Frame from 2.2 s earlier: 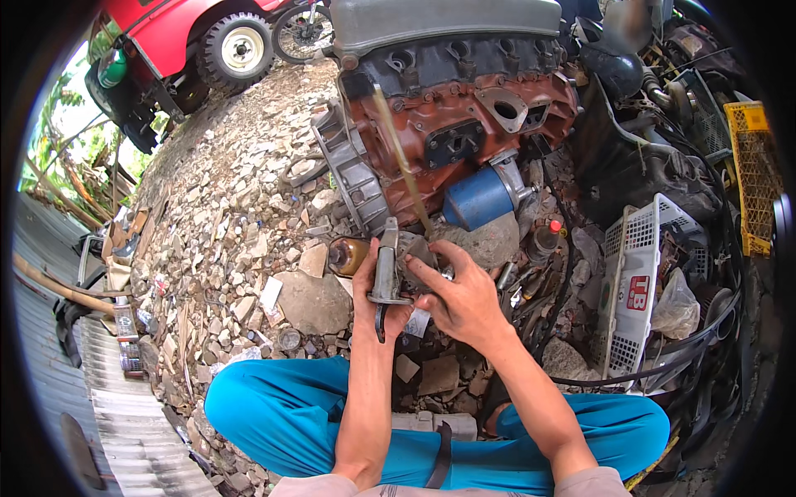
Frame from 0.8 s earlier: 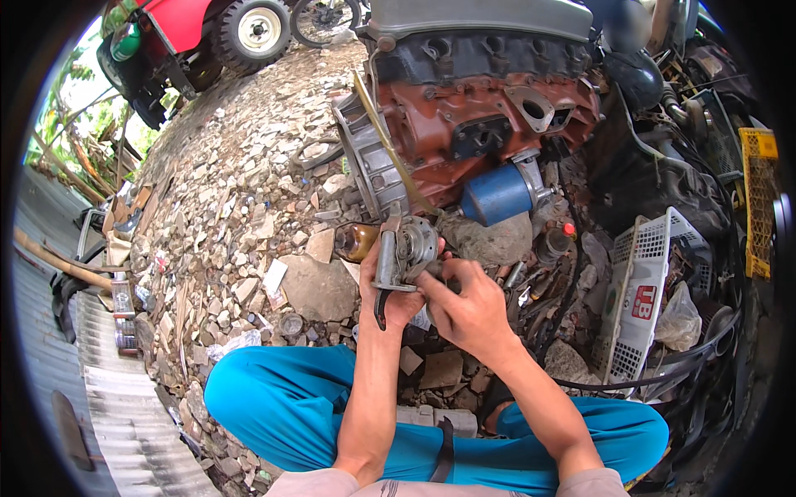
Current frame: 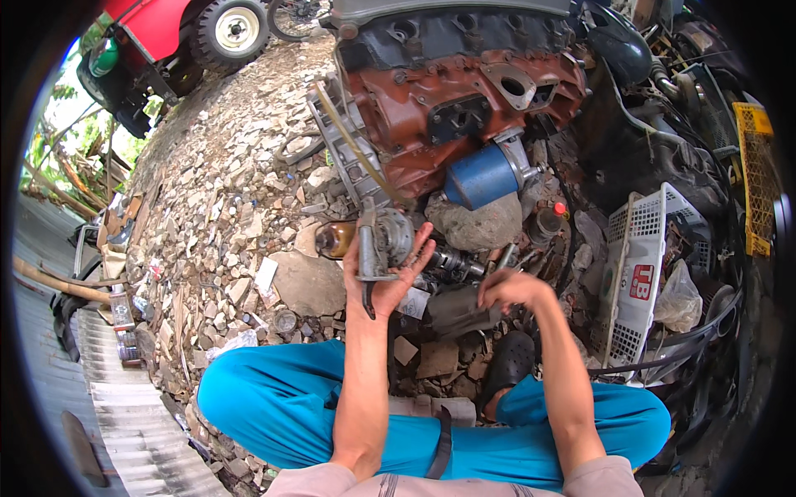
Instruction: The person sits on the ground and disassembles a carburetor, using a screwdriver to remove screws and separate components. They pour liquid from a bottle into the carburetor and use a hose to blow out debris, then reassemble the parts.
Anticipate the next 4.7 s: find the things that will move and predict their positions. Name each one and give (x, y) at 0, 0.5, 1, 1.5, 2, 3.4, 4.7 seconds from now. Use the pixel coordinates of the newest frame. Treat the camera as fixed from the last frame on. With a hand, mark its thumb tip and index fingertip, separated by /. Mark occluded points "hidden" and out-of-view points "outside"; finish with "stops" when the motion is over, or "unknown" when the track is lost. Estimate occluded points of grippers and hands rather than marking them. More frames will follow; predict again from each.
metal carburetor with amber bowl and hose: (379, 242) (375, 248) (385, 243) (387, 245) (396, 253) (358, 244) (364, 250)
dirty grey rag: (458, 311) (451, 318) (461, 311) (576, 298) (545, 282) stops
slim metal screwdriver-like tool: hidden hidden hidden (507, 275) (507, 275) (438, 307) (442, 302)
left hand: (359, 228)/(394, 212) (351, 233)/(382, 219) (364, 232)/(391, 219) (367, 233)/(386, 221) (377, 242)/(410, 227) (338, 231)/(376, 201) (334, 237)/(369, 209)
right hand: (484, 302)/(481, 307) (469, 304)/(476, 292) (478, 294)/(473, 292) (591, 279)/(592, 284) (490, 294)/(495, 307) (417, 296)/(401, 284) (421, 301)/(408, 289)

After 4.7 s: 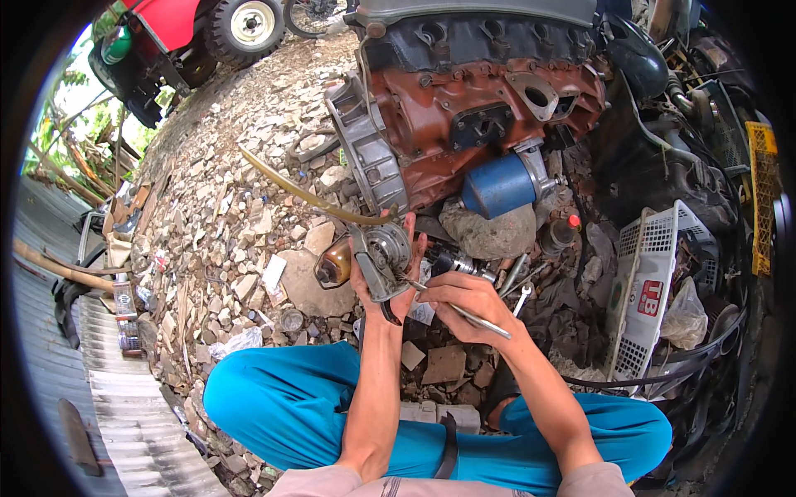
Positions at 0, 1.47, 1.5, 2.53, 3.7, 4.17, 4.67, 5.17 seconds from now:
metal carburetor with amber bowl and hose: (379, 253) (396, 248) (396, 248) (401, 250) (411, 252) (408, 252) (409, 253) (416, 254)
slim metal screwdriver-like tool: (460, 311) (471, 303) (471, 302) (457, 321) (467, 319) (478, 311) (480, 304) (470, 321)
left hand: (350, 239)/(386, 212) (368, 236)/(402, 220) (369, 236)/(403, 220) (386, 246)/(418, 221) (389, 236)/(420, 225) (385, 233)/(415, 222) (385, 231)/(417, 222) (392, 232)/(424, 225)
right hand: (437, 307)/(425, 296) (448, 298)/(441, 295) (447, 298)/(439, 295) (439, 307)/(435, 299) (444, 297)/(438, 292) (452, 294)/(446, 292) (455, 288)/(448, 287) (451, 300)/(447, 296)

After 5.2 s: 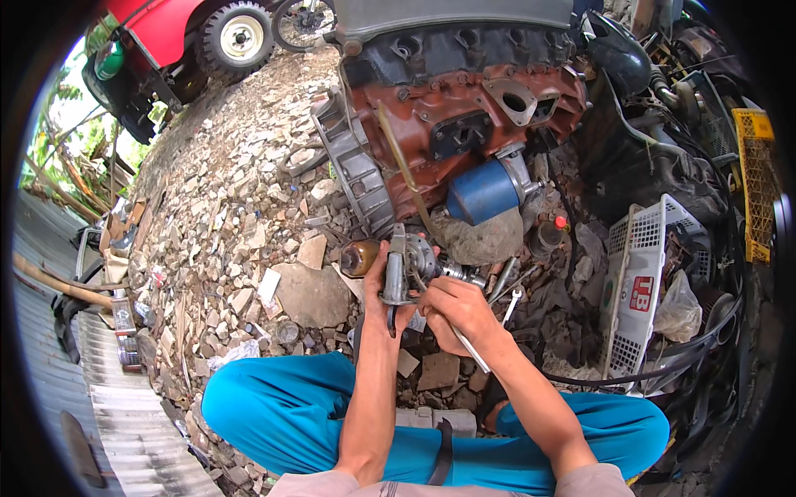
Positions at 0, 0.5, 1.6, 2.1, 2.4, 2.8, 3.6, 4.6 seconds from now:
slim metal screwdriver-like tool: (453, 327) (462, 313) (457, 307) (488, 291) (487, 298) (481, 297) (467, 319) (477, 306)
left hand: (379, 244)/(410, 236) (374, 244)/(405, 237) (382, 254)/(410, 248) (388, 258)/(415, 249) (397, 254)/(427, 248) (394, 251)/(424, 244) (391, 245)/(420, 241) (392, 247)/(419, 249)
right hand: (436, 307)/(431, 303) (439, 301)/(432, 297) (439, 291)/(432, 290) (459, 283)/(449, 286) (457, 294)/(450, 297) (453, 284)/(443, 288) (439, 305)/(432, 306) (448, 294)/(441, 295)

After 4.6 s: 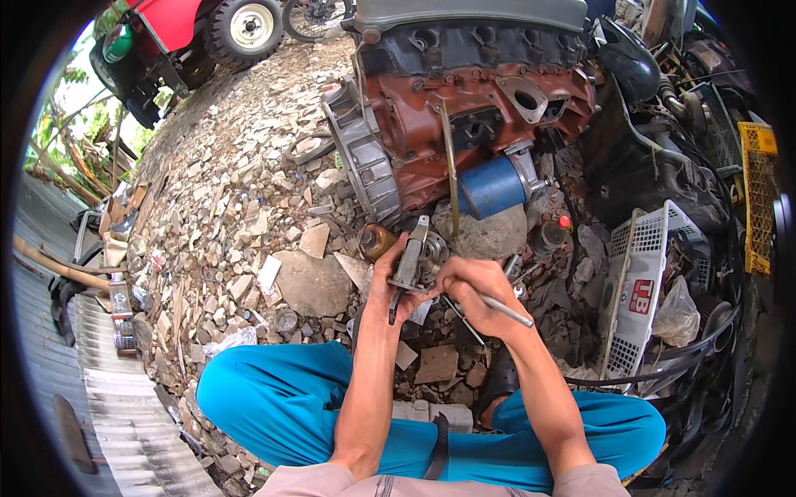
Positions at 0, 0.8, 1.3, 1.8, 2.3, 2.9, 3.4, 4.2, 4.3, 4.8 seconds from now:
metal carburetor with amber bowl and hose: (418, 255) (418, 257) (407, 258) (415, 250) (418, 248) (465, 230) (487, 230) (461, 266) (455, 261) (422, 239)
slim metal screwdriver-like tool: (481, 297) (475, 307) (476, 315) (555, 250) (465, 284) (541, 258) (570, 247) (532, 268) (532, 246) (560, 266)
left hand: (397, 236)/(424, 239) (397, 234)/(432, 232) (386, 228)/(426, 227) (397, 225)/(398, 222) (393, 233)/(392, 230) (442, 306)/(435, 235) (434, 256)/(446, 235) (440, 235)/(474, 255) (434, 230)/(471, 249) (390, 218)/(431, 222)
right hand: (453, 284)/(446, 285) (453, 286)/(446, 285) (447, 296)/(439, 295) (531, 214)/(509, 219) (427, 275)/(444, 266) (494, 245)/(500, 225) (523, 244)/(525, 224) (493, 266)/(493, 240) (504, 244)/(503, 221) (528, 252)/(517, 249)

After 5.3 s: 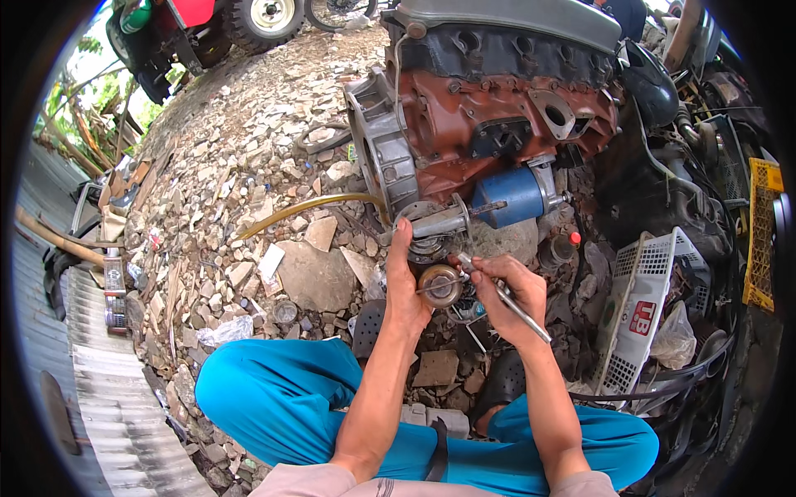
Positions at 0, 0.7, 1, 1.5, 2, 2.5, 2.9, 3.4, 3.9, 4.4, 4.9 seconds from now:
metal carburetor with amber bowl and hose: (432, 237) (435, 239) (437, 241) (446, 252) (453, 258) (447, 257) (434, 244) (449, 249) (434, 242) (424, 236) (434, 243)
slim metal screwdriver-like tool: (504, 297) (503, 291) (500, 296) (505, 296) (505, 296) (511, 286) (534, 289) (509, 284) (522, 286) (543, 273) (513, 277)
left hand: (398, 220)/(438, 220) (399, 222)/(433, 220) (401, 224)/(429, 222) (432, 232)/(427, 231) (441, 233)/(446, 235) (435, 234)/(436, 233) (407, 223)/(439, 229) (421, 224)/(455, 231) (403, 228)/(452, 230) (388, 225)/(429, 220) (395, 228)/(443, 230)
right hand: (474, 278)/(481, 272) (477, 273)/(480, 269) (473, 277)/(478, 275) (474, 286)/(477, 274) (475, 296)/(474, 285) (478, 287)/(475, 274) (501, 276)/(503, 271) (476, 276)/(478, 264) (494, 257)/(494, 257) (517, 248)/(517, 250) (482, 259)/(474, 257)

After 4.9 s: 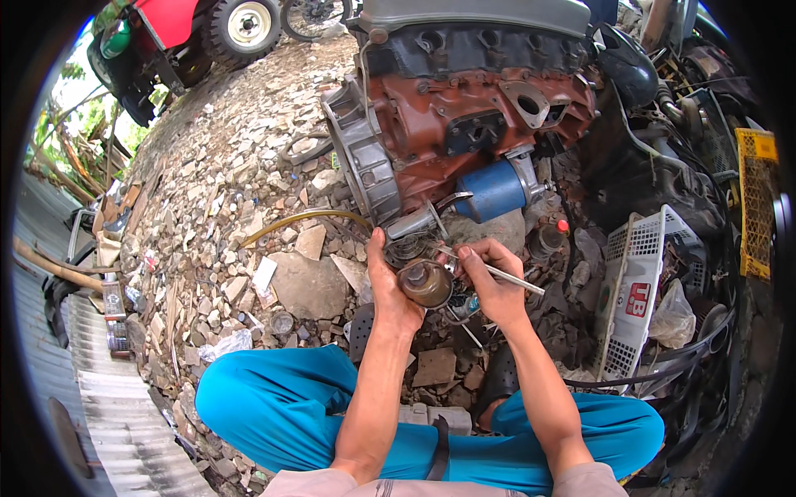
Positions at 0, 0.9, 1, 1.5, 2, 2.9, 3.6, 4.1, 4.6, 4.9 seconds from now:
metal carburetor with amber bowl and hose: (414, 242) (401, 246) (406, 248) (427, 255) (447, 257) (461, 272) (471, 287) (466, 288) (465, 278) (469, 264)
slim metal screwdriver-like tool: (491, 270) (502, 268) (488, 288) (498, 279) (498, 279) hidden hidden hidden hidden hidden
plastic bottle with red cap: (550, 239) (550, 239) (550, 239) (550, 239) (552, 228) (526, 201) (520, 226) (530, 225) (543, 216) (545, 216)
left hand: (374, 231)/(423, 230) (367, 234)/(407, 232) (373, 233)/(412, 231) (396, 237)/(431, 240) (425, 236)/(449, 248) (456, 265)/(445, 239) (467, 289)/(463, 243) (461, 295)/(462, 240) (450, 276)/(456, 244) (455, 244)/(470, 252)
right hand: (463, 255)/(455, 254) (483, 270)/(486, 267) (479, 292)/(481, 280) (524, 263)/(533, 259) (535, 238)/(562, 229) (552, 231)/(529, 188) (543, 229)/(515, 206) (550, 236)/(521, 214) (556, 227)/(527, 205) (559, 228)/(529, 201)

